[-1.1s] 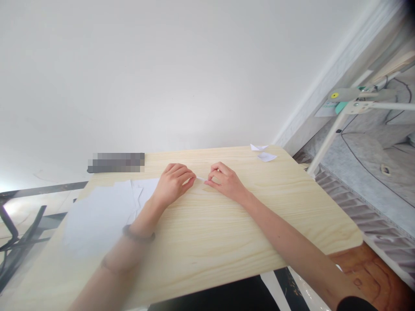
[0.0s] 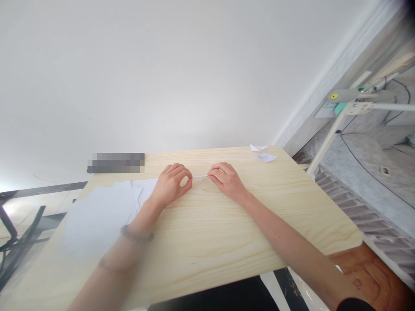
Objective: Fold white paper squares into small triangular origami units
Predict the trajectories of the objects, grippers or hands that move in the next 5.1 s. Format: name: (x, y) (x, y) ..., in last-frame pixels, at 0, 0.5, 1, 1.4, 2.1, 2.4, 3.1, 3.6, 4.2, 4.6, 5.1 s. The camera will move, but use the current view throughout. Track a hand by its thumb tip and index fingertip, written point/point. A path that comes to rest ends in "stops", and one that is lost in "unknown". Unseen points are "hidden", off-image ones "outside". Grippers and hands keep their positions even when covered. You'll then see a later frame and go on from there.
left hand: (190, 180)/(191, 179) (193, 182)/(193, 182) (191, 178)/(192, 180) (190, 178)/(194, 177) (186, 175)/(190, 175) (189, 177)/(192, 175) (192, 181)/(194, 181) (196, 184)/(199, 183) (195, 183)/(196, 184) (192, 182)/(194, 181) (191, 181)/(191, 180)
right hand: (212, 176)/(209, 177) (208, 179)/(207, 180) (211, 177)/(209, 176) (212, 177)/(209, 176) (214, 174)/(209, 175) (211, 176)/(207, 177) (208, 179)/(206, 180) (204, 184)/(202, 184) (205, 183)/(203, 183) (209, 179)/(206, 180) (210, 179)/(207, 180)

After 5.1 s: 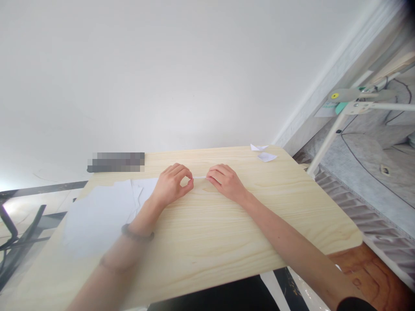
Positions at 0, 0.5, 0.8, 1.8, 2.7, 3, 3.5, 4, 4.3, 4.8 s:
left hand: (191, 180)/(192, 180) (191, 181)/(191, 181) (191, 180)/(190, 181) (196, 185)/(197, 185) (197, 185)/(198, 185) (197, 185)/(198, 185) (197, 185)/(199, 185) (192, 182)/(195, 182) stops
right hand: (210, 178)/(207, 179) (210, 179)/(207, 180) (210, 179)/(207, 180) (206, 184)/(206, 184) (205, 185)/(202, 185) (205, 185)/(202, 185) (205, 185)/(202, 186) (211, 181)/(208, 182) stops

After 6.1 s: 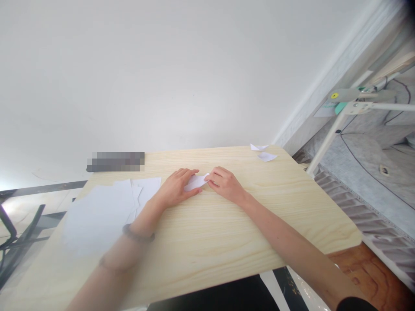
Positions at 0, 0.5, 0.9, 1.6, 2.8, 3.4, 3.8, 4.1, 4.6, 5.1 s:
folded white paper: (197, 181) (197, 180) (198, 179) (199, 179) (198, 177) (197, 176) (198, 178) (199, 178) (200, 177) (201, 172)
left hand: (201, 190)/(201, 173) (195, 186)/(198, 174) (194, 184)/(197, 177) (195, 183)/(198, 178) (196, 181)/(200, 178) (196, 181)/(197, 178) (197, 183)/(199, 179) (197, 183)/(199, 180) (197, 183)/(199, 180) (194, 180)/(200, 176)

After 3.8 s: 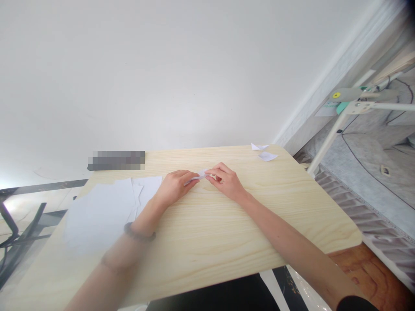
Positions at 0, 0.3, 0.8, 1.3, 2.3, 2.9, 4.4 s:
folded white paper: (198, 177) (200, 177) (200, 176) (202, 171) (198, 177) (190, 190) (191, 197)
left hand: (198, 182)/(199, 178) (198, 183)/(200, 179) (198, 182)/(200, 179) (195, 179)/(201, 175) (198, 180)/(201, 177) (198, 177)/(199, 181) (202, 185)/(203, 189)
right hand: (210, 179)/(205, 174) (209, 180)/(205, 176) (209, 179)/(206, 178) (212, 174)/(209, 174) (210, 178)/(207, 177) (209, 182)/(202, 179) (208, 188)/(207, 192)

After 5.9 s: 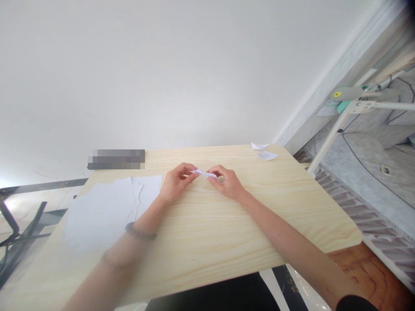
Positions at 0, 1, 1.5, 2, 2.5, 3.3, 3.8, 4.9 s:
left hand: (198, 175)/(195, 170) (199, 175)/(199, 172) (197, 176)/(201, 171) (198, 176)/(201, 172) (197, 178)/(200, 175) (197, 176)/(198, 172) (197, 177)/(198, 176) (199, 179)/(201, 179)

